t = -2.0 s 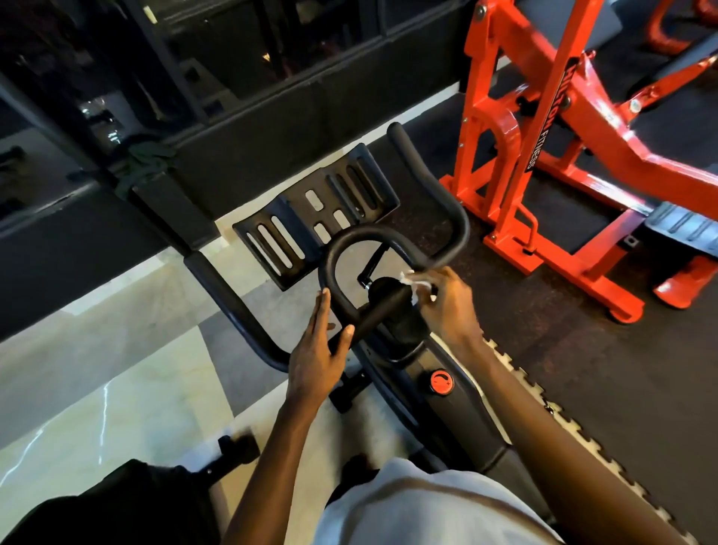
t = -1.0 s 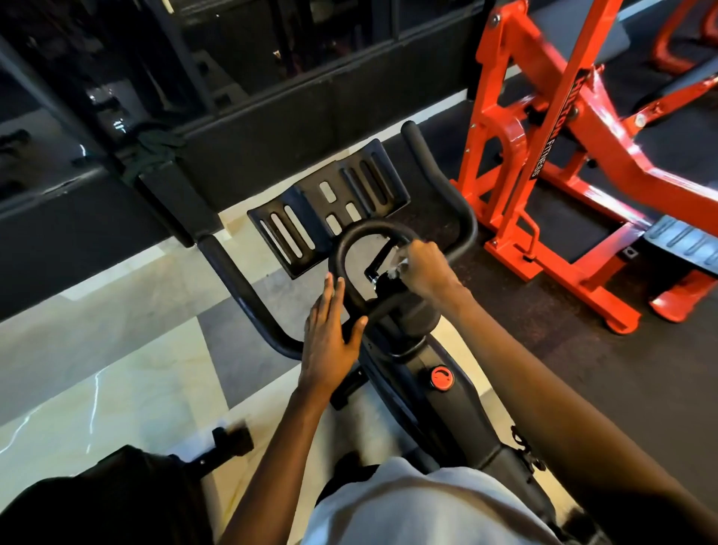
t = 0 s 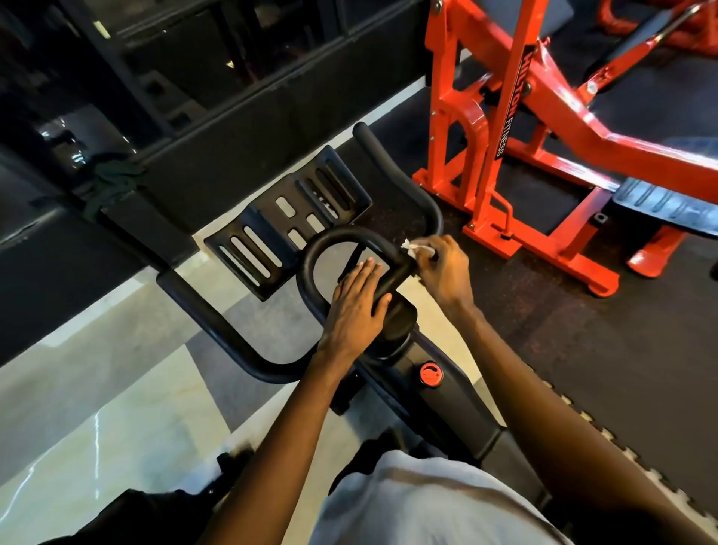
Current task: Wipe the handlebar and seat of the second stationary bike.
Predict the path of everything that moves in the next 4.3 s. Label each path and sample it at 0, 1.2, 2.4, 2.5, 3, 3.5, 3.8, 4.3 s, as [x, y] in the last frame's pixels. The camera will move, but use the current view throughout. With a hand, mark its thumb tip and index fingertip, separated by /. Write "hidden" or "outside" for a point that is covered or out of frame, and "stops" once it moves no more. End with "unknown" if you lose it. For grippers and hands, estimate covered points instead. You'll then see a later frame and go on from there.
crumpled white wet wipe: [413, 247] [429, 238] [412, 188] [403, 184] [377, 150] [372, 137] [374, 139] [309, 167]
left hand: [387, 293]/[377, 261] [404, 280]/[392, 241] [361, 242]/[365, 218] [360, 242]/[365, 218] [358, 242]/[363, 219] [359, 242]/[363, 217] [360, 241]/[363, 216] [292, 204]/[265, 176]
right hand: [422, 250]/[412, 244] [436, 249]/[425, 239] [424, 192]/[412, 187] [410, 181]/[400, 177] [384, 153]/[378, 146] [379, 138]/[374, 132] [382, 145]/[378, 137] [316, 169]/[308, 161]

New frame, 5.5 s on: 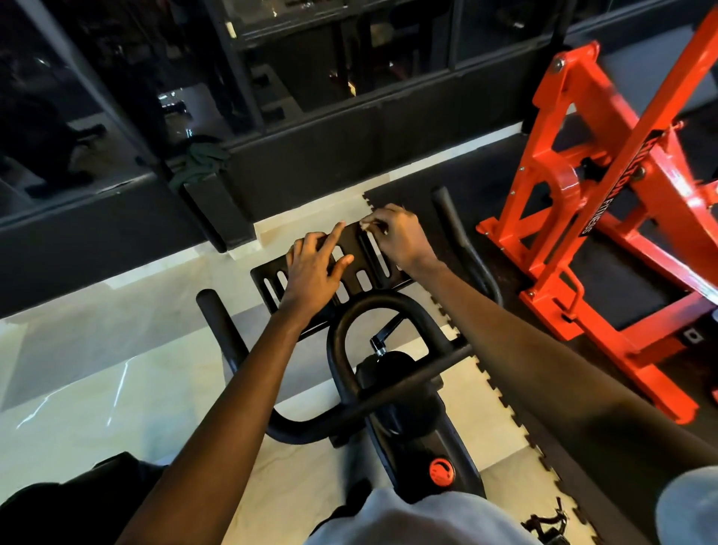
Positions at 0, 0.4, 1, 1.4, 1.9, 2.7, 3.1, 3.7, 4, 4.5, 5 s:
crumpled white wet wipe: [366, 225] [387, 222] [386, 264] [382, 233] [366, 218] [342, 246] [331, 250] [325, 266] [327, 270] [336, 289] [338, 239]
left hand: [349, 256]/[339, 221] [348, 256]/[338, 222] [349, 256]/[340, 221] [349, 260]/[339, 222] [350, 261]/[339, 223] [328, 292]/[306, 235] [290, 278]/[292, 248] stops
right hand: [377, 227]/[368, 220] [405, 236]/[391, 228] [391, 273]/[385, 267] [382, 239]/[383, 233] [367, 226]/[364, 218] [350, 259]/[341, 246] [334, 265]/[330, 250] [326, 276]/[326, 261] [331, 283]/[326, 273] [336, 299]/[335, 290] [346, 252]/[344, 243]

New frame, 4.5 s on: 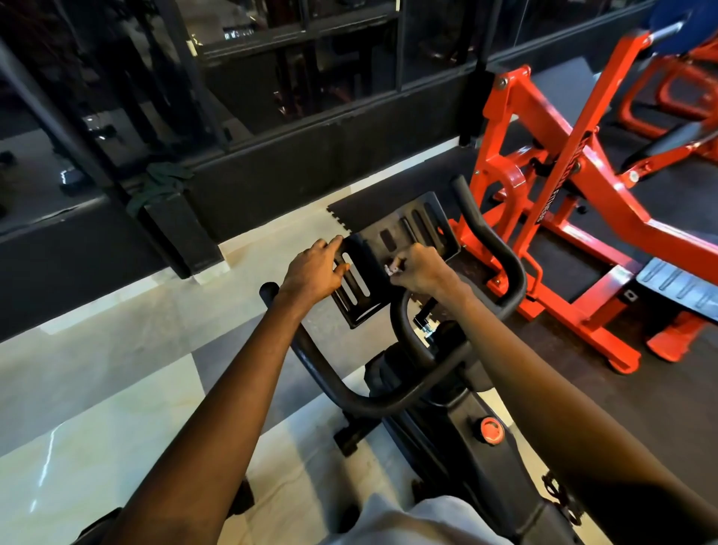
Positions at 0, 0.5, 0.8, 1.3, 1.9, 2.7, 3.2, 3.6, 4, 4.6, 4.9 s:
crumpled white wet wipe: [392, 270] [391, 222] [411, 258] [394, 267] [371, 262] [352, 250] [369, 299] [355, 307] [352, 303] [329, 268] [324, 262]
left hand: [346, 263]/[339, 236] [346, 264]/[340, 237] [345, 263]/[340, 236] [344, 263]/[339, 235] [320, 254]/[324, 245] [309, 258]/[315, 246] [312, 262]/[315, 246] [311, 261]/[314, 245] [312, 262]/[314, 246] [311, 261]/[311, 246] [306, 263]/[307, 256]
right hand: [392, 279]/[390, 270] [401, 233]/[396, 226] [415, 261]/[415, 265] [401, 273]/[399, 269] [386, 274]/[372, 263] [361, 265]/[353, 250] [381, 304]/[370, 299] [359, 308]/[353, 307] [354, 314]/[353, 309] [336, 277]/[329, 270] [334, 274]/[326, 265]

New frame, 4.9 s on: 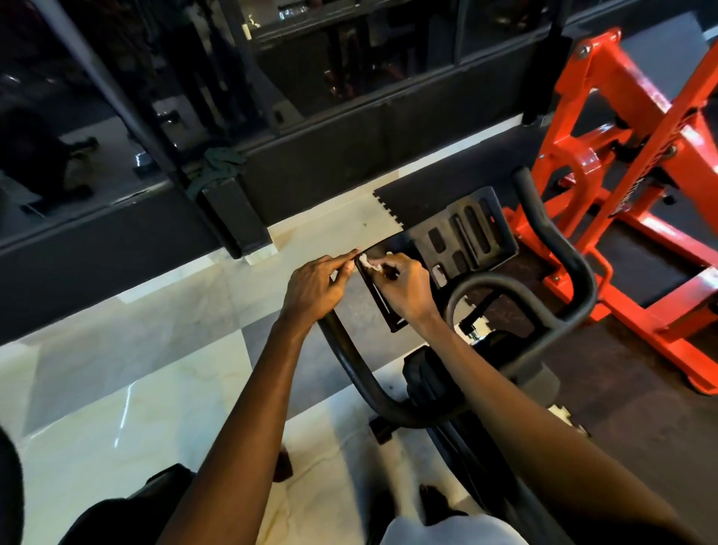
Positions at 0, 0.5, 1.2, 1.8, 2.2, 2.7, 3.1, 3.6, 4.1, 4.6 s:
crumpled white wet wipe: [367, 262] [377, 281] [393, 309] [554, 374] outside outside outside outside outside outside
left hand: [348, 262]/[349, 253] [347, 262]/[342, 270] [359, 269]/[349, 251] [397, 275]/[401, 249] [600, 411]/[618, 386] outside outside outside outside outside
right hand: [377, 274]/[369, 265] [388, 290]/[378, 280] [404, 327]/[393, 318] [568, 387]/[558, 386] outside outside outside outside outside outside

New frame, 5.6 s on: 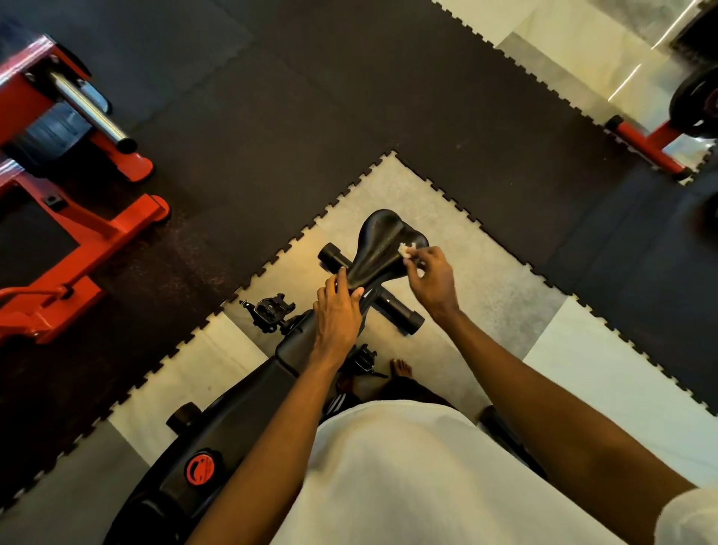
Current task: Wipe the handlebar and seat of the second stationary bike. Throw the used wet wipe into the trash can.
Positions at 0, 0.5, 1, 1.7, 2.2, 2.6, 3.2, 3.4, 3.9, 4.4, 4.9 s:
crumpled white wet wipe: [406, 251] [377, 252] [381, 254] [403, 239] [388, 216] [381, 224] [372, 228] [366, 248] [368, 258] [369, 246] [387, 260]
left hand: [358, 290]/[344, 270] [358, 296]/[348, 271] [370, 279]/[345, 272] [372, 276]/[340, 279] [411, 249]/[374, 276] [414, 245]/[380, 273] [412, 245]/[389, 274] [413, 245]/[397, 271] [406, 238]/[395, 271] [404, 236]/[407, 267] [455, 250]/[463, 277]
right hand: [408, 264]/[407, 256] [387, 259]/[379, 252] [390, 255]/[384, 251] [418, 240]/[402, 237] [402, 218]/[394, 220] [390, 217]/[384, 220] [373, 220]/[370, 229] [363, 242]/[359, 249] [362, 253]/[361, 257] [365, 243]/[363, 248] [383, 260]/[391, 269]

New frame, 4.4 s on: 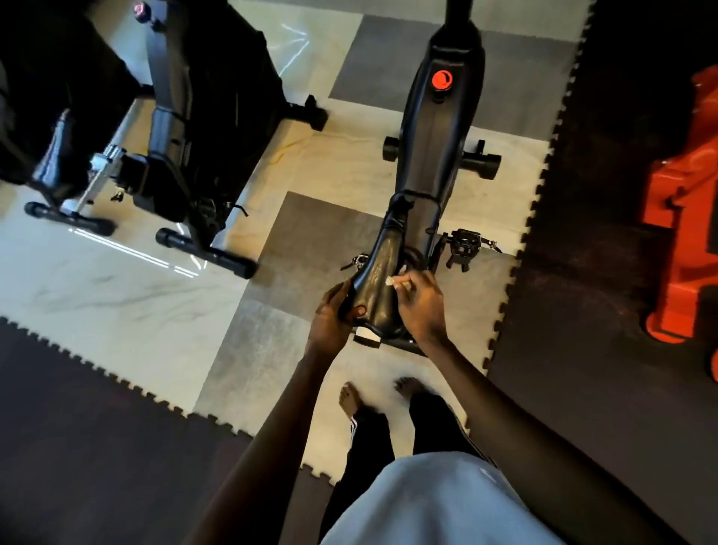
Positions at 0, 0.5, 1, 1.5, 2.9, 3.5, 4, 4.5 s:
crumpled white wet wipe: [393, 281] [368, 259] [116, 290] outside outside outside outside outside
left hand: [363, 309]/[349, 285] [306, 302]/[292, 284] outside outside outside outside outside outside
right hand: [398, 280]/[398, 277] [372, 256]/[360, 252] [107, 319]/[92, 288] outside outside outside outside outside

